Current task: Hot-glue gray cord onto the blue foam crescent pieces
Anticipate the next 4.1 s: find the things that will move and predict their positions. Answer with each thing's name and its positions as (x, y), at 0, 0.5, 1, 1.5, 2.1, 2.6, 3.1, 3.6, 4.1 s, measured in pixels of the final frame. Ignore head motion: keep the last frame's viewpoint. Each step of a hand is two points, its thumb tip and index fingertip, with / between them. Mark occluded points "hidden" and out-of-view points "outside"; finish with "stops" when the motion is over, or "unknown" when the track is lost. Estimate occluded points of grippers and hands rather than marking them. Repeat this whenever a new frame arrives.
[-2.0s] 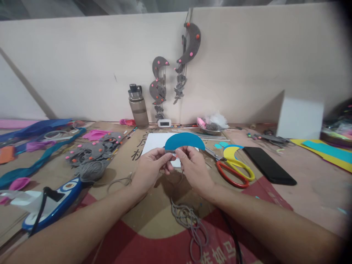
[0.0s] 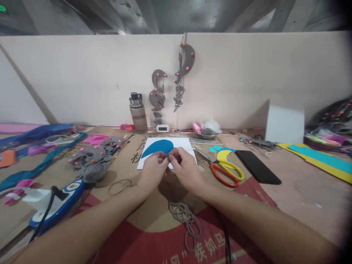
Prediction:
blue foam crescent: (158, 147) (156, 143) (155, 141) (150, 139) (144, 139) stops
blue hot glue gun: hidden (169, 159) (169, 159) (169, 159) (174, 153) (187, 135) (176, 145) (171, 150) (170, 152)
left hand: (171, 158)/(171, 161) (170, 157)/(168, 160) (168, 154)/(167, 156) (163, 152)/(160, 154) (157, 150)/(155, 152) (157, 150)/(157, 154) stops
right hand: (172, 157)/(170, 156) (176, 152)/(172, 151) (175, 155)/(173, 152) (170, 163)/(168, 166) (179, 160)/(183, 156) (188, 148)/(188, 143) (176, 155)/(172, 154) (171, 160)/(170, 154) (171, 161)/(169, 157)

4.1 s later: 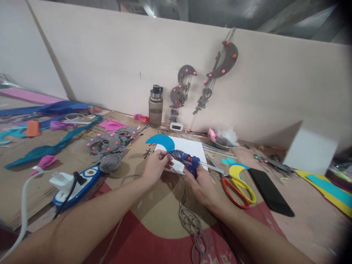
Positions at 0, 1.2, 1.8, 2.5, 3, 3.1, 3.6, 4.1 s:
blue foam crescent: (162, 140) (158, 137) (166, 141) (168, 139) (171, 138) (173, 138) (178, 140) (177, 155)
blue hot glue gun: (188, 161) (193, 154) hidden hidden hidden hidden hidden (199, 160)
left hand: (173, 154)/(170, 158) (170, 150)/(169, 152) (174, 156)/(172, 156) (178, 156)/(177, 158) (180, 159)/(180, 161) (181, 159)/(181, 161) (184, 165)/(178, 162) (180, 158)/(176, 158)
right hand: (187, 169)/(184, 163) (190, 162)/(189, 161) (183, 164)/(185, 157) (187, 155)/(187, 161) (187, 157)/(185, 158) (186, 157)/(185, 159) (189, 158)/(188, 160) (181, 159)/(178, 160)

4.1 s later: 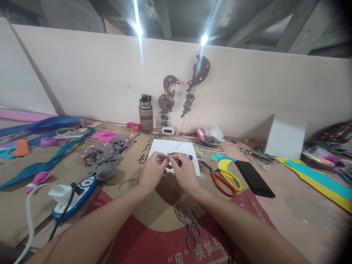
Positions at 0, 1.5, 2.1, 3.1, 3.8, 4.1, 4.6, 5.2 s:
blue foam crescent: (168, 156) (160, 139) (160, 140) (165, 143) (166, 143) (165, 142) (163, 139) (160, 137)
gray cord: (186, 216) (183, 208) (184, 209) (187, 214) (187, 215) (187, 215) (186, 214) (186, 212)
blue hot glue gun: (188, 158) (180, 158) (185, 149) (172, 156) (173, 156) (174, 156) (177, 153) (178, 155)
left hand: (171, 159)/(167, 159) (156, 151)/(153, 152) (155, 151)/(155, 153) (158, 154)/(157, 156) (159, 154)/(158, 156) (159, 154)/(159, 155) (156, 151)/(155, 153) (154, 150)/(153, 151)
right hand: (172, 159)/(169, 160) (181, 163)/(189, 157) (188, 158)/(189, 156) (172, 166)/(172, 162) (173, 166)/(172, 160) (174, 165)/(173, 159) (176, 163)/(175, 158) (180, 163)/(182, 162)

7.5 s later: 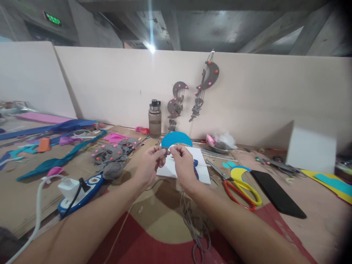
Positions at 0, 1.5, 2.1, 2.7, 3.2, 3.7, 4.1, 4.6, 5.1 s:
blue foam crescent: (176, 138) (153, 142) (155, 141) (155, 140) (161, 136) (167, 150) (174, 142) stops
gray cord: (193, 222) (195, 226) (193, 221) (193, 220) (194, 221) (193, 221) (191, 220) (188, 218) (188, 217)

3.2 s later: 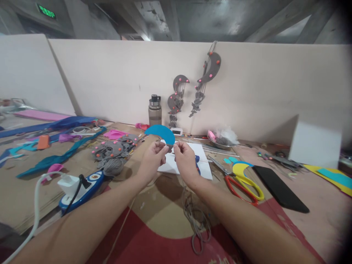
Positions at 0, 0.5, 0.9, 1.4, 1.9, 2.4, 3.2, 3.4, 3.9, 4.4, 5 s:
blue foam crescent: (161, 131) (168, 146) (176, 138) (177, 137) (178, 137) (179, 137) (169, 139) (171, 141) (173, 144) stops
gray cord: (196, 216) (195, 217) (193, 215) (190, 214) (190, 213) (190, 213) (186, 210) (186, 210) (186, 211) (186, 214) (186, 211)
left hand: (169, 147)/(165, 147) (169, 149)/(167, 148) (169, 147)/(167, 148) (168, 146)/(166, 149) (168, 146)/(167, 149) (170, 147)/(168, 150) (163, 146)/(162, 151) (164, 148)/(164, 154) stops
right hand: (175, 145)/(173, 148) (171, 148)/(169, 150) (172, 147)/(172, 149) (174, 146)/(173, 148) (174, 145)/(173, 148) (174, 146)/(173, 150) (175, 151)/(175, 155) (178, 156)/(178, 160) (178, 168)/(178, 177) (178, 171)/(178, 177) (183, 169)/(185, 172)

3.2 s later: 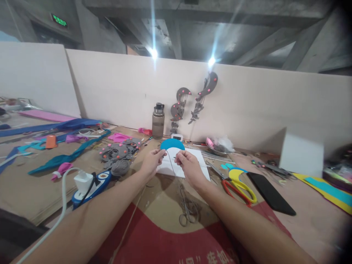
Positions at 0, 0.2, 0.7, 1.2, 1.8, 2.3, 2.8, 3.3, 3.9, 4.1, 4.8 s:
blue foam crescent: (172, 144) (174, 146) (176, 148) (176, 148) (176, 148) (176, 149) (177, 148) (176, 149) (177, 148) (177, 148) (185, 148)
left hand: (167, 150)/(165, 155) (168, 152)/(168, 157) (170, 153)/(169, 159) (169, 153)/(169, 159) (169, 154)/(168, 159) (170, 154)/(169, 159) (169, 154)/(169, 159) (170, 154)/(169, 159) (170, 153)/(169, 159) (171, 154)/(169, 159) (177, 155)/(175, 158)
right hand: (178, 154)/(178, 158) (182, 159)/(182, 162) (180, 170)/(180, 178) (181, 173)/(180, 178) (185, 171)/(187, 174) (183, 171)/(184, 174) (182, 174)/(183, 174) (181, 172)/(182, 174) (181, 173)/(181, 176) (182, 175)/(182, 175) (187, 167)/(187, 166)

